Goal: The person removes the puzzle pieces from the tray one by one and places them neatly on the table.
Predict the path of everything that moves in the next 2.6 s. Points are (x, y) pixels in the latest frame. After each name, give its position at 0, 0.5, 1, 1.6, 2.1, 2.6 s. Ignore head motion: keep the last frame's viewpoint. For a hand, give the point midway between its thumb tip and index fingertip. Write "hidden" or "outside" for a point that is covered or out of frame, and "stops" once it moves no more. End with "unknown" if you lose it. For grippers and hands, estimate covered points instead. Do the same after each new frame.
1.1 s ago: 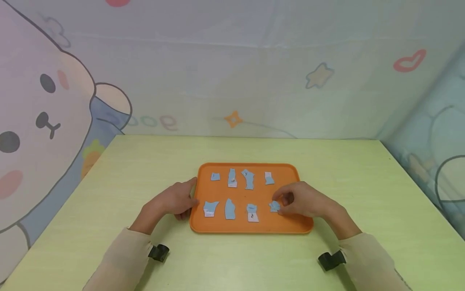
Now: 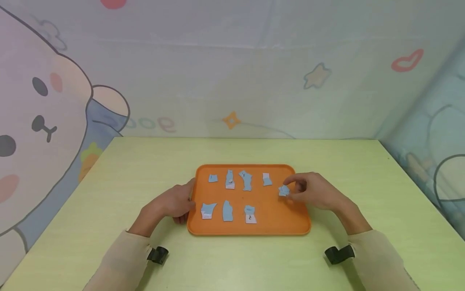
small jagged blue puzzle piece: (284, 191) (293, 185) (297, 182) (306, 176) (305, 175) (302, 174)
right hand: (282, 189) (288, 183) (294, 180) (302, 175) (301, 174) (299, 171)

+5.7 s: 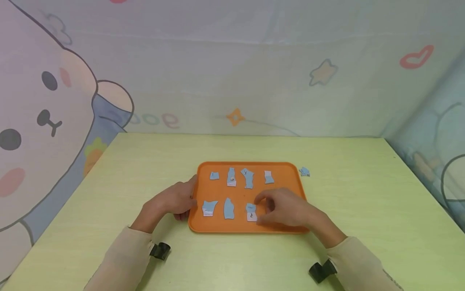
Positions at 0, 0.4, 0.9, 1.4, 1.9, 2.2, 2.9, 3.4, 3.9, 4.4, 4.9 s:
blue and white puzzle piece with dark mark: (251, 212) (251, 212) (251, 212) (251, 209) (253, 204) (256, 200) (266, 191) (272, 187) (282, 183) (287, 181) (293, 178)
right hand: (253, 209) (253, 211) (253, 209) (253, 206) (254, 202) (258, 198) (267, 191) (273, 187) (281, 182) (286, 180) (292, 178)

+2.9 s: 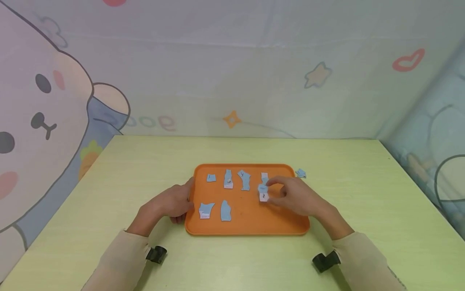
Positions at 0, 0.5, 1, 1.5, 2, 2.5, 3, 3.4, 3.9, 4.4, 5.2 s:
blue and white puzzle piece with dark mark: (263, 192) (269, 189) (278, 185) (284, 183) (290, 179) (295, 178) (302, 177) (307, 176) (312, 176) stops
right hand: (264, 192) (270, 188) (278, 184) (282, 181) (288, 179) (293, 178) (299, 176) (304, 176) (309, 175) stops

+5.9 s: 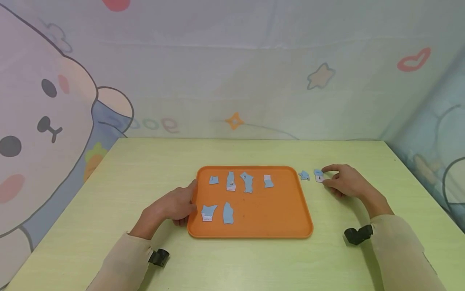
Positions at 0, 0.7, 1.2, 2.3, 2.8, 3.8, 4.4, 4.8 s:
right hand: (315, 175) (314, 174) (307, 170) (261, 184) (247, 197) (233, 207) (229, 208) (228, 208)

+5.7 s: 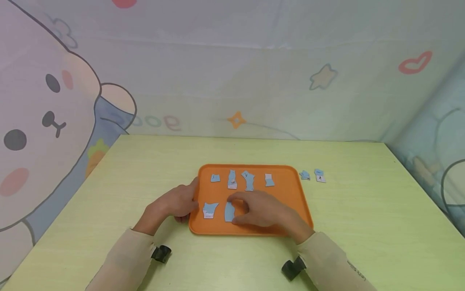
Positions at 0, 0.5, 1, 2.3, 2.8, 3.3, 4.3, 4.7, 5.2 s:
long pointed blue puzzle piece: (230, 212) (229, 212) (230, 212) (240, 201) (250, 198) (261, 194) (274, 189) (280, 186) (288, 184)
right hand: (230, 207) (229, 208) (229, 207) (239, 197) (248, 195) (257, 191) (271, 187) (277, 185) (286, 181)

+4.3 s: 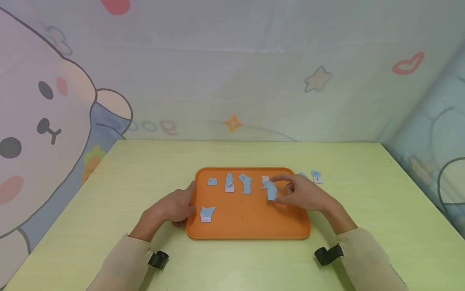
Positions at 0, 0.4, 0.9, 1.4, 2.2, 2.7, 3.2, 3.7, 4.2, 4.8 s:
long pointed blue puzzle piece: (272, 191) (278, 188) (286, 185) (294, 183) (303, 181) (307, 181) (312, 180) (305, 186) (303, 184) hidden
right hand: (269, 189) (275, 187) (283, 183) (289, 181) (298, 178) (302, 178) (306, 178) (307, 180) (300, 185) unknown

